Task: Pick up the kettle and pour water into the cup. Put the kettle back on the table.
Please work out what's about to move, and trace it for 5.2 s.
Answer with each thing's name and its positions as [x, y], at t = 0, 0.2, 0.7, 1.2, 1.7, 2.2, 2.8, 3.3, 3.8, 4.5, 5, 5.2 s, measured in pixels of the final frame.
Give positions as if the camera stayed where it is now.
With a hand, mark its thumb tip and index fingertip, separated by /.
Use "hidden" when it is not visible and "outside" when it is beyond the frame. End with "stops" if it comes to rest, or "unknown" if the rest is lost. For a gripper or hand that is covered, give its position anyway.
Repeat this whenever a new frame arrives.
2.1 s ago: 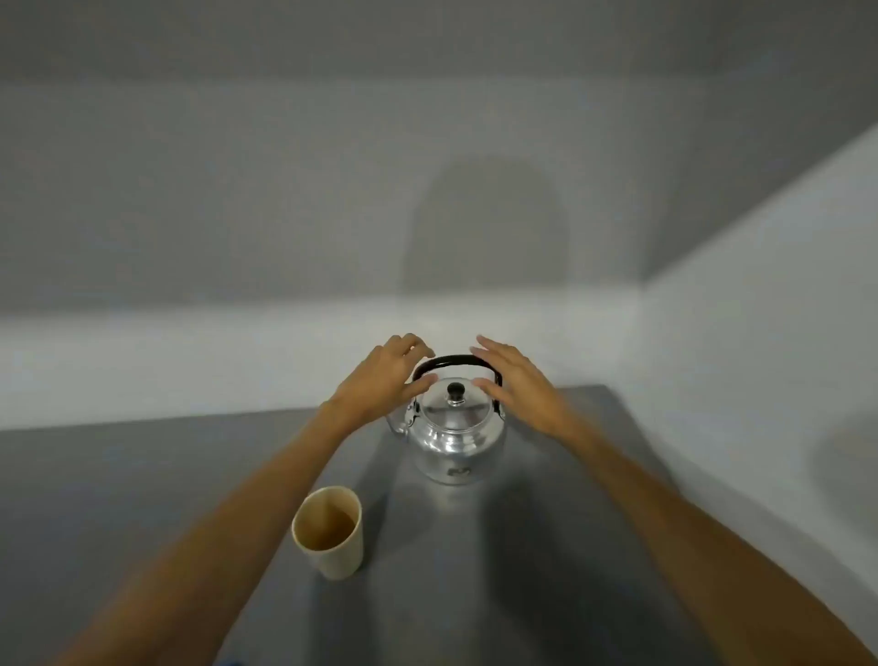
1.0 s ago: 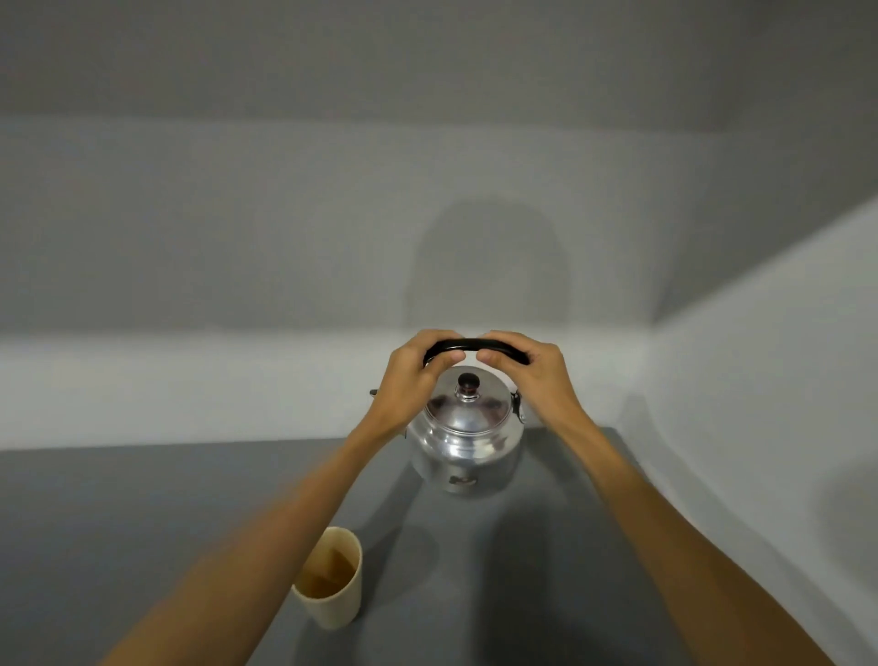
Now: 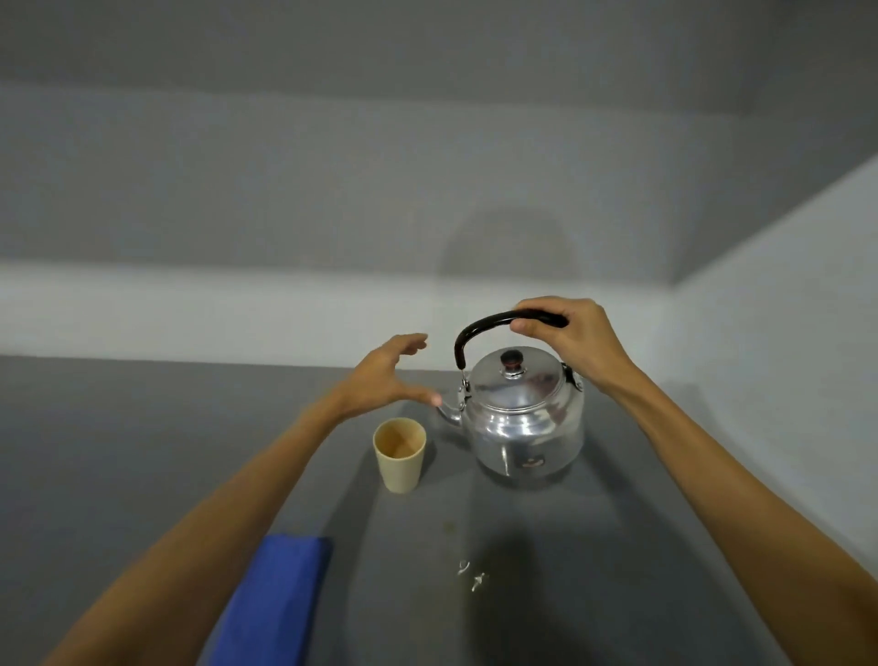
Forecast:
silver kettle with black handle: [521, 413] [519, 433] [515, 428] [519, 420] [523, 417] [531, 415] [534, 412] [533, 411] [509, 423] [503, 405] [496, 401] [496, 391]
left hand: [445, 400]/[428, 337] [419, 454]/[397, 384] [412, 479]/[401, 424] [411, 476]/[401, 429] [410, 478]/[401, 430] [411, 479]/[402, 430] [410, 478]/[401, 430] [410, 479]/[402, 430] [413, 457]/[390, 392] [505, 328]/[508, 313] [493, 341]/[497, 341] [493, 333]/[497, 333]
right hand: [513, 325]/[509, 310] [503, 350]/[497, 338] [479, 361]/[474, 352] [478, 354]/[472, 346] [478, 352]/[470, 344] [483, 351]/[475, 342] [482, 347]/[475, 340] [482, 345]/[474, 337] [517, 337]/[510, 326] [522, 333]/[516, 324] [515, 345]/[508, 338] [513, 338]/[507, 332]

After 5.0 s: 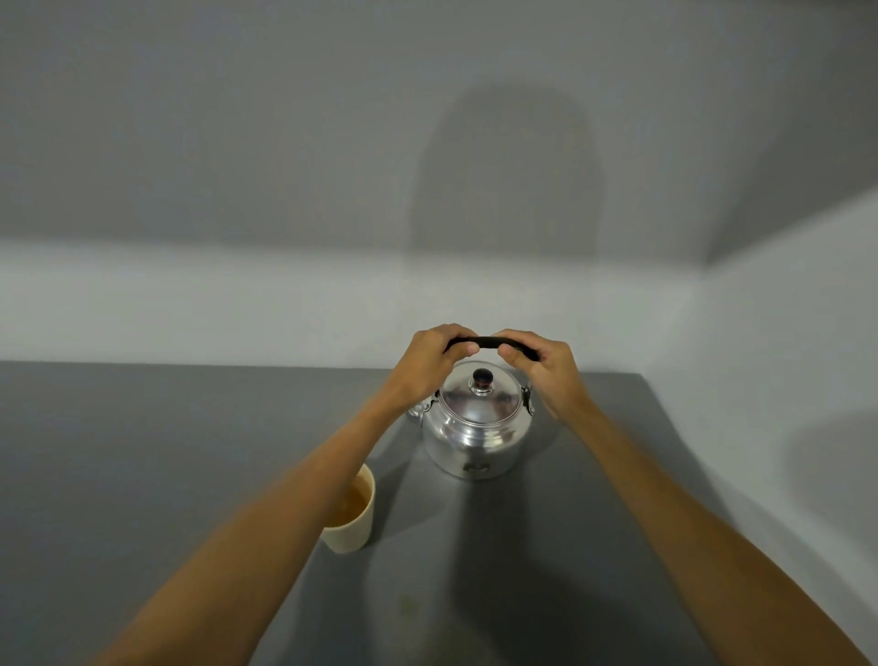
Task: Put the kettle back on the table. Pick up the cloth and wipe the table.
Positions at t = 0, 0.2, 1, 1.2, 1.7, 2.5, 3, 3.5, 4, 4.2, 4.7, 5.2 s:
folded blue cloth: outside outside outside outside outside outside [243, 660] outside outside outside outside outside
left hand: [472, 345]/[478, 343] [473, 332]/[478, 330] [468, 353]/[463, 316] [436, 425]/[436, 392] outside/[296, 618] outside outside outside outside outside outside/[311, 635] outside/[308, 634]
right hand: [501, 350]/[492, 339] [499, 338]/[491, 328] [505, 302]/[511, 275] [461, 385]/[455, 363] [336, 615]/[330, 611] outside/[231, 604] [201, 635]/[215, 632] [368, 649]/[376, 636] outside/[381, 634] outside/[349, 664] outside outside/[353, 631]

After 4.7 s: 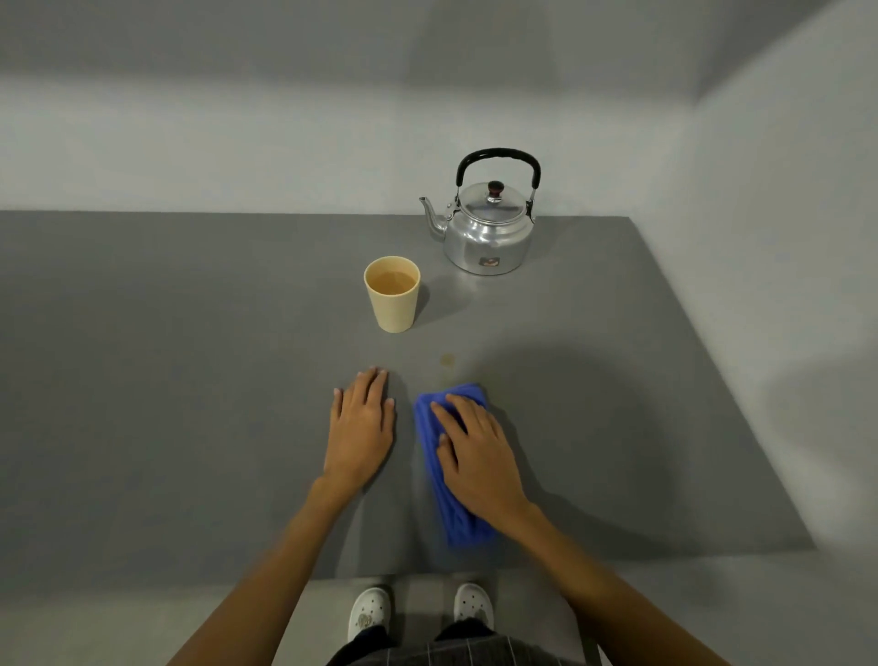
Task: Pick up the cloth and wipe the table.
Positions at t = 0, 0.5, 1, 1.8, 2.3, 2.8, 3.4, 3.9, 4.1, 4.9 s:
folded blue cloth: [458, 464] [434, 426] [511, 442] [487, 481] [487, 377] [464, 484] [386, 422] [395, 422] [390, 417] [305, 424]
left hand: [388, 399]/[381, 372] [384, 404]/[379, 371] [386, 405]/[378, 373] [384, 405]/[377, 373] [384, 404]/[377, 372] [359, 396]/[365, 374] [326, 436]/[335, 412] [383, 454]/[357, 451] [369, 449]/[361, 459] [293, 449]/[260, 400]
right hand: [445, 434]/[440, 402] [408, 404]/[410, 369] [488, 413]/[492, 373] [465, 456]/[463, 414] [464, 354]/[470, 323] [439, 462]/[422, 423] [349, 399]/[361, 363] [331, 391]/[357, 362] [339, 378]/[364, 369] [307, 385]/[284, 353]

